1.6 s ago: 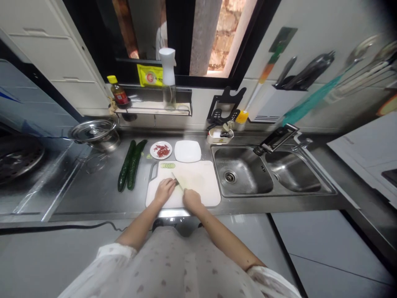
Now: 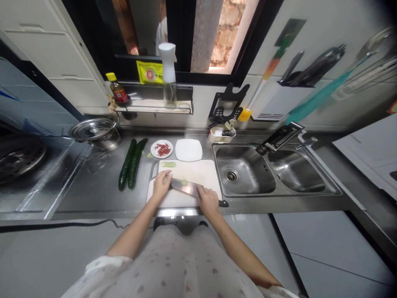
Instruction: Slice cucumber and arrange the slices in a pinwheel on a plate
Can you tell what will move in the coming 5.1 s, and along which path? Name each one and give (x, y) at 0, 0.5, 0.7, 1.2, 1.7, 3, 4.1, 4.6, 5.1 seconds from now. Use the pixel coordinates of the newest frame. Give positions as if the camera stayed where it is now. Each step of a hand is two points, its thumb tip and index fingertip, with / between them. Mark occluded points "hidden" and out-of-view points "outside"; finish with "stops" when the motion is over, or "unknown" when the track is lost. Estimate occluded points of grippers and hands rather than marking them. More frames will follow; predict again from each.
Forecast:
kitchen knife with black handle: (191, 190) (195, 193) (197, 193) (200, 191) (200, 191) (189, 181) (183, 184) stops
thin cucumber slices: (184, 182) (186, 187) (180, 176) (175, 165) stops
left hand: (170, 175)/(172, 172) (186, 184)/(186, 184) (178, 174)/(179, 174) (174, 165)/(174, 165) (173, 162)/(174, 163) (173, 183)/(175, 181) stops
right hand: (200, 194)/(198, 186) (203, 198)/(201, 190) (208, 200)/(206, 191) (210, 199)/(207, 190) (211, 199)/(208, 190) (193, 189)/(193, 191) (190, 192)/(189, 193) stops

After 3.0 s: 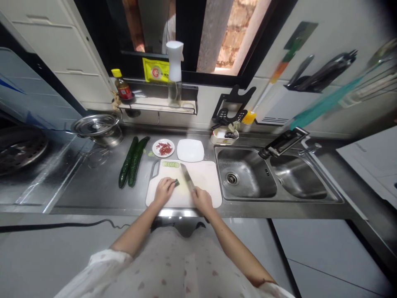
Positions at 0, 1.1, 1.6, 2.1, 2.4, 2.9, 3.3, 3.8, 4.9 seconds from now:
kitchen knife with black handle: (190, 182) (184, 184) (183, 185) (183, 185) (183, 186) (185, 189) (182, 184) stops
right hand: (194, 190)/(193, 192) (190, 193)/(189, 194) (188, 192)/(188, 193) (188, 193)/(187, 193) (189, 195)/(188, 195) (191, 198)/(189, 198) (188, 193)/(187, 193) stops

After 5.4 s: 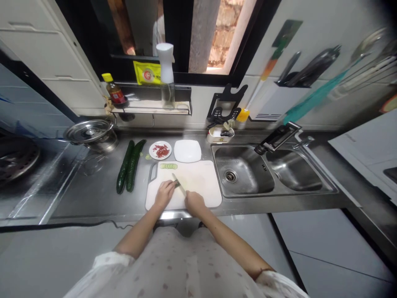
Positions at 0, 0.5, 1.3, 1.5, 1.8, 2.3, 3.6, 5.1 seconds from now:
kitchen knife with black handle: (182, 188) (181, 187) (180, 185) (181, 188) (179, 184) (179, 185) (179, 186) (187, 195)
right hand: (189, 197)/(187, 196) (188, 195)/(186, 195) (188, 195)/(185, 195) (189, 197)/(187, 197) (186, 193)/(184, 193) (187, 195)/(185, 195) (187, 196)/(185, 196) (195, 207)/(193, 207)

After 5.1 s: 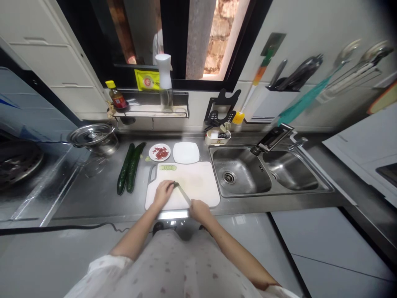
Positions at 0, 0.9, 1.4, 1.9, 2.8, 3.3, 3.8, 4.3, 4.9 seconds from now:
kitchen knife with black handle: (185, 195) (190, 191) (192, 193) (197, 192) (195, 192) (194, 191) (189, 183) (183, 185) (180, 185)
thin cucumber slices: hidden (186, 186) (187, 186) (174, 171) (176, 167) stops
left hand: (173, 185)/(174, 183) (173, 178)/(174, 175) (184, 183)/(185, 184) (173, 170)/(172, 171) (174, 166)/(174, 168) (168, 171)/(168, 172) (171, 186)/(172, 184) (173, 187)/(176, 183) (172, 188)/(177, 183)
right hand: (193, 206)/(192, 206) (200, 198)/(197, 189) (200, 200)/(199, 191) (206, 201)/(205, 192) (205, 201)/(204, 192) (204, 200)/(202, 193) (195, 191)/(195, 192) (187, 191)/(188, 194) (185, 192)/(185, 194)

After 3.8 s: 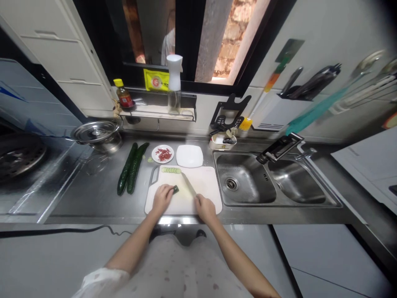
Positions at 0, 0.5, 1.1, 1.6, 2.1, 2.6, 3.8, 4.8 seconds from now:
kitchen knife with black handle: (191, 188) (185, 190) (182, 190) (181, 188) (182, 193) (180, 188) (181, 192) (178, 185)
right hand: (197, 197)/(196, 198) (188, 197)/(189, 199) (186, 197)/(186, 199) (185, 197)/(185, 198) (188, 202)/(187, 202) (185, 197)/(184, 196) (187, 200)/(185, 201) (184, 196)/(183, 196)

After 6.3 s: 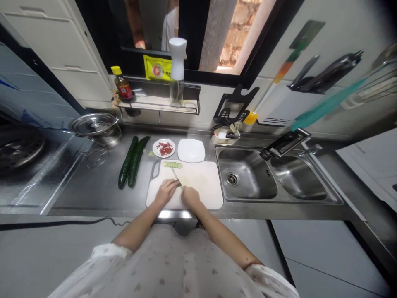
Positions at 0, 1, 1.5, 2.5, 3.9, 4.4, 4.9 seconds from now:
kitchen knife with black handle: (179, 180) (181, 185) (178, 181) (178, 180) (185, 192) stops
short cucumber piece: (176, 185) (176, 184) (176, 184) (177, 184) (156, 174) (148, 169) (153, 171)
left hand: (175, 186)/(179, 182) (175, 186)/(179, 182) (175, 187)/(180, 182) (175, 186)/(180, 182) (158, 175)/(157, 167) (150, 171)/(148, 164) (157, 170)/(157, 163)
right hand: (186, 191)/(184, 191) (188, 196)/(186, 196) (186, 192)/(183, 191) (185, 192)/(183, 191) (191, 203)/(189, 203) stops

